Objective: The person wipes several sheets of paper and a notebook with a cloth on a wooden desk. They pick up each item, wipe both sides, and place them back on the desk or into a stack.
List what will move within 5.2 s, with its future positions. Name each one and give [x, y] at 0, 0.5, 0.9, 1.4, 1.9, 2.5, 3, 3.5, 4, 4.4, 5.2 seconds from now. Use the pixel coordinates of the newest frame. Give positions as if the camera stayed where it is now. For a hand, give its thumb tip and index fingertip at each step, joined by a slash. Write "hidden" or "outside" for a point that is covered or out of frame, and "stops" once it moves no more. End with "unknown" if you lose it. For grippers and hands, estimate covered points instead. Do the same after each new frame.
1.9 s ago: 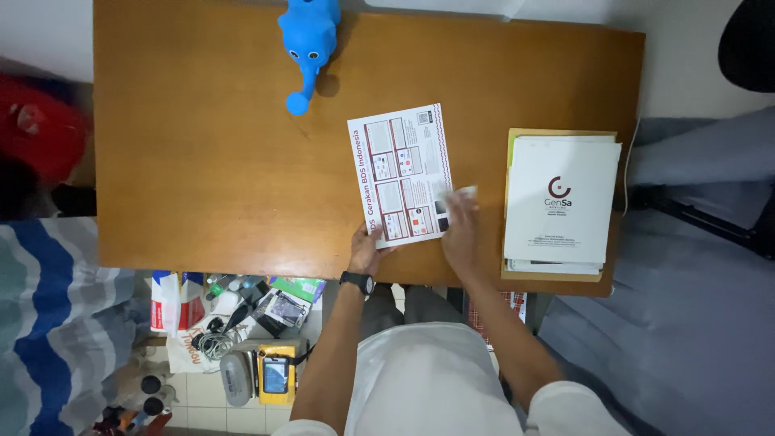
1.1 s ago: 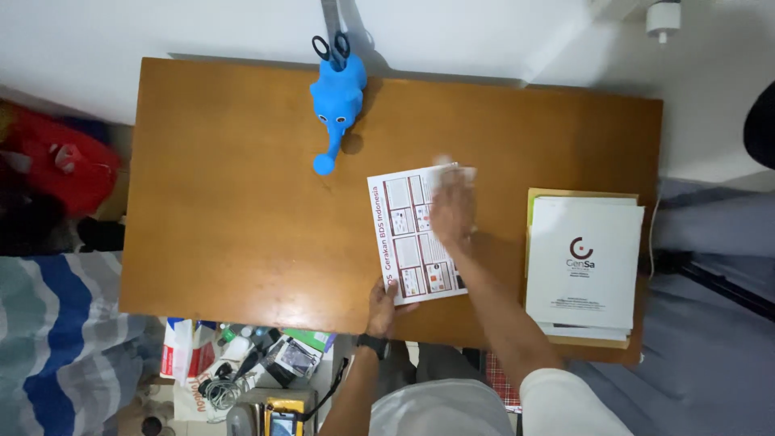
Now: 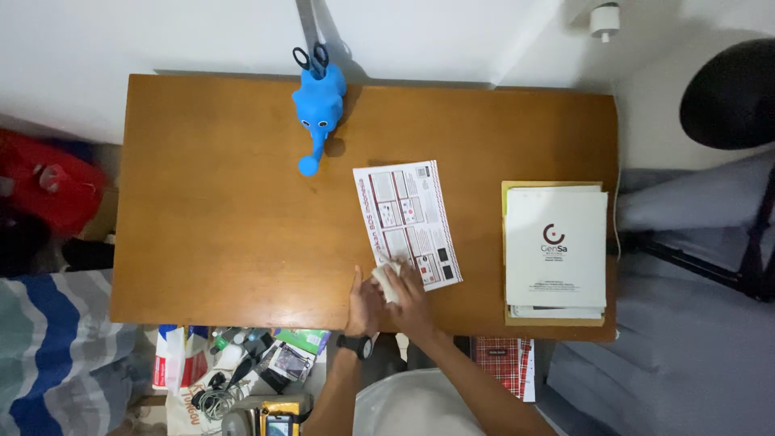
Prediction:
white BDS printed sheet: [407, 226] [413, 212] [406, 244] [405, 247] [406, 246] [403, 242] [397, 246] [399, 244] [397, 244] [392, 245] [381, 271]
light gray wiping cloth: [387, 280] [456, 274] [417, 243] [352, 207] [418, 235] [413, 263] [379, 198] [411, 278] [400, 293] [456, 268] [421, 291]
left hand: [353, 268]/[390, 270] [392, 258]/[386, 249] [387, 274]/[383, 269] [383, 274]/[379, 271] [370, 270]/[378, 276] [375, 271]/[378, 275] [375, 276]/[377, 277] [376, 273]/[379, 273] [374, 275]/[377, 276] [368, 278]/[371, 278] [387, 352]/[388, 327]
right hand: [382, 298]/[385, 264] [456, 252]/[465, 247] [406, 263]/[412, 242] [346, 229]/[339, 211] [406, 253]/[403, 234] [406, 285]/[396, 268] [373, 220]/[369, 205] [416, 289]/[405, 268] [393, 319]/[390, 296] [447, 296]/[440, 271] [415, 362]/[421, 375]

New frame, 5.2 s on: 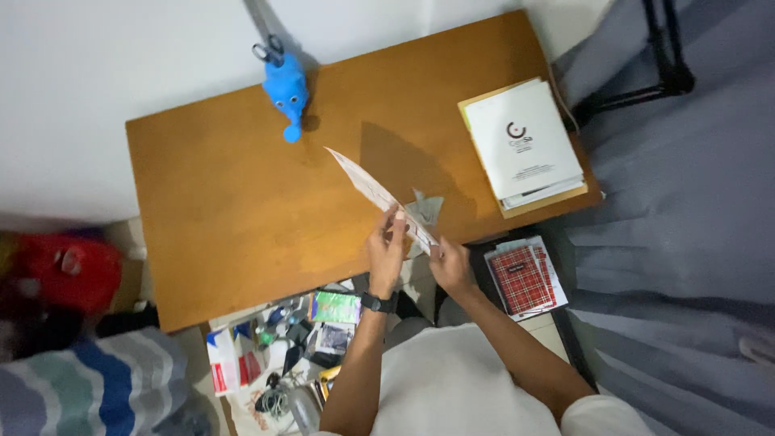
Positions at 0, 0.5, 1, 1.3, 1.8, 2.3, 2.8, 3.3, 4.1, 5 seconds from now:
white BDS printed sheet: [383, 200] [486, 208] [533, 150] [531, 125] [541, 121] [527, 130] stops
red plaid notebook: [519, 280] [519, 280] [519, 280] [519, 280] [519, 280] [519, 280] [522, 275] [524, 275] [528, 303] [409, 286]
left hand: [399, 218]/[396, 206] [464, 236]/[452, 229] [500, 177]/[477, 173] [511, 173]/[494, 159] [520, 171]/[502, 158] [514, 283]/[511, 276] [513, 305]/[503, 302] [513, 298]/[505, 296] [515, 326]/[504, 323] [387, 283]/[389, 278]
right hand: [431, 242]/[441, 254] [512, 241]/[517, 239] [553, 197]/[561, 192] [545, 171]/[550, 176] [555, 164]/[555, 176] [564, 288]/[563, 288] [544, 295]/[544, 287] [536, 288]/[544, 286] [549, 312]/[551, 307] [428, 225]/[429, 212]

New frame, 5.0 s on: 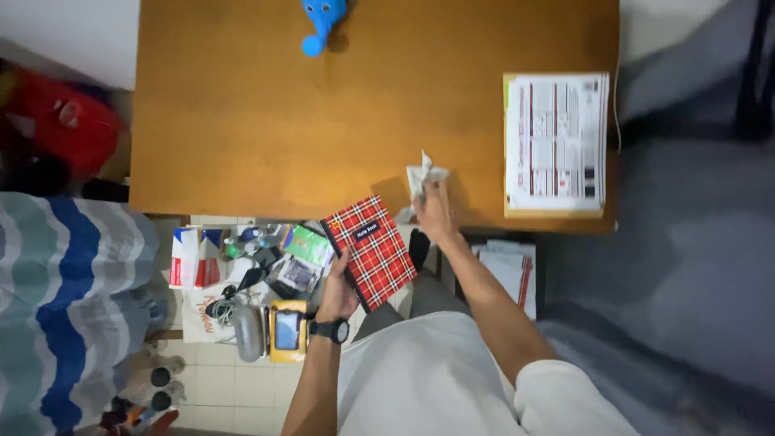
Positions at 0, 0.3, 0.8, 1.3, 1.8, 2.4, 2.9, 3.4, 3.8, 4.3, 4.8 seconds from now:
light gray wiping cloth: [424, 182] [440, 167] [398, 138] [380, 120] [374, 155] [412, 103] [394, 103] [365, 127] [389, 115] [450, 84] [397, 90]
red plaid notebook: [369, 252] [381, 196] [410, 134] [397, 121] [393, 135] [416, 167] [430, 172] [421, 152] [412, 155] [405, 159] [416, 159]
left hand: [347, 241]/[355, 237] [341, 184]/[367, 179] [370, 130]/[392, 127] [352, 112]/[361, 92] [351, 120]/[374, 112] [379, 129]/[397, 118] [398, 123]/[421, 121] [384, 110]/[412, 113] [379, 105]/[412, 111] [369, 121]/[395, 123] [392, 118]/[401, 112]
right hand: [416, 197]/[422, 184] [447, 161]/[447, 156] [391, 157]/[391, 149] [377, 146]/[367, 119] [374, 186]/[344, 155] [397, 129]/[406, 100] [397, 109]/[401, 85] [379, 157]/[366, 124] [382, 137]/[386, 109] [446, 91]/[439, 95] [385, 87]/[394, 64]

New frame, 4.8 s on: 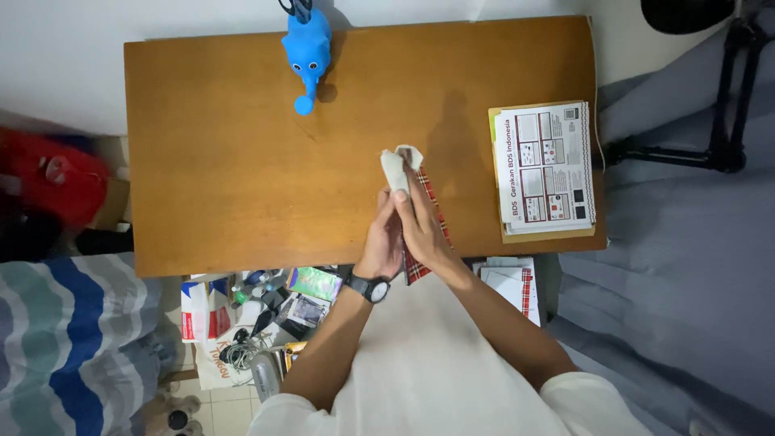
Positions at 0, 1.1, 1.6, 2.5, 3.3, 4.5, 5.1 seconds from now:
light gray wiping cloth: [398, 166] [389, 210] [392, 199] [434, 199] [444, 160] [410, 204] [455, 188]
red plaid notebook: [421, 224] [392, 178] [377, 165] [391, 193] [397, 228] [406, 228] [397, 212]
left hand: [396, 193]/[402, 181] [370, 182]/[381, 180] [372, 181]/[370, 178] [375, 187]/[376, 173] [395, 222]/[397, 229] [395, 217]/[387, 199] [367, 210]/[361, 200]
right hand: [392, 184]/[396, 154] [376, 234]/[375, 217] [387, 225]/[377, 211] [424, 173]/[419, 164] [446, 148]/[446, 149] [420, 210]/[406, 207] [447, 194]/[445, 187]

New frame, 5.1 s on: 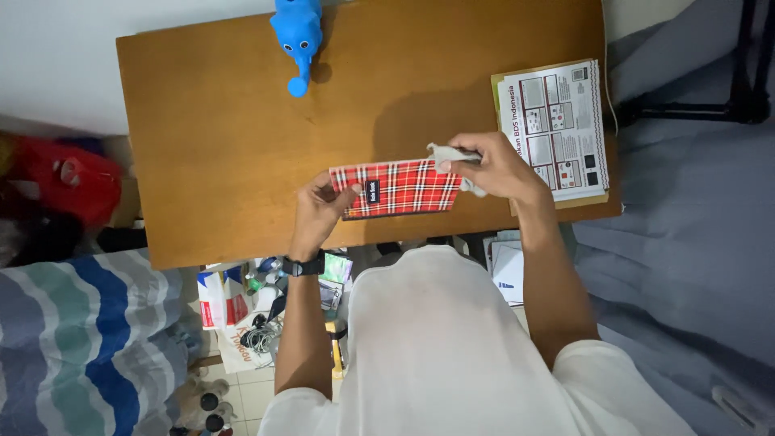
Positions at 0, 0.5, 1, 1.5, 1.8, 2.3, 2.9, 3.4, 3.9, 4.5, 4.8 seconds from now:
light gray wiping cloth: [453, 160] [430, 163] [423, 143] [436, 145] [450, 143] [470, 122] [399, 138] [445, 124] [383, 131] [368, 163] [375, 162]
red plaid notebook: [395, 189] [409, 207] [403, 189] [383, 167] [398, 154] [414, 190] [406, 157] [389, 139] [374, 159] [377, 174] [377, 169]
left hand: [364, 189]/[357, 179] [393, 202]/[394, 202] [389, 174]/[389, 184] [372, 153]/[373, 161] [360, 163]/[298, 150] [395, 188]/[398, 180] [385, 173]/[380, 147] [368, 147]/[363, 135] [346, 139]/[368, 122] [347, 153]/[374, 146] [355, 159]/[377, 157]
right hand: [446, 167]/[443, 159] [439, 175]/[425, 160] [414, 164]/[393, 149] [412, 159]/[416, 163] [447, 164]/[444, 164] [460, 140]/[460, 120] [387, 175]/[378, 143] [412, 159]/[426, 137] [364, 152]/[373, 129] [362, 183]/[362, 186] [388, 185]/[369, 185]

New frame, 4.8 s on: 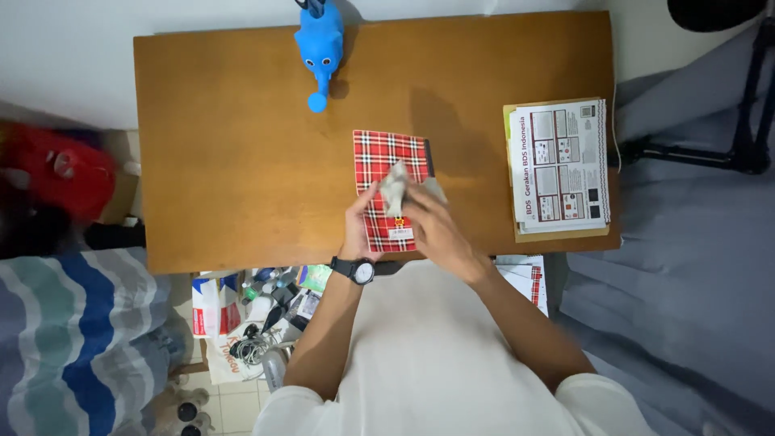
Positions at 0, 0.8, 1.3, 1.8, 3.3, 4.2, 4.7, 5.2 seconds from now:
light gray wiping cloth: [398, 188] [412, 149] [441, 135] [465, 152] [461, 172] [414, 186] [388, 211] [436, 181]
red plaid notebook: [395, 193] [403, 196] [403, 193] [406, 200] [381, 172] [407, 168] [396, 177] [393, 173]
left hand: [375, 181]/[395, 180] [381, 184]/[410, 187] [373, 181]/[398, 178] [390, 190]/[395, 182] [369, 180]/[362, 169] [368, 145]/[399, 146] [359, 145]/[393, 151] [390, 180]/[385, 172]
right hand: [410, 211]/[391, 210] [411, 177]/[393, 155] [444, 157]/[450, 131] [471, 176]/[467, 149] [449, 170]/[455, 162] [404, 196]/[406, 193] [388, 241]/[373, 210] [424, 183]/[430, 177]

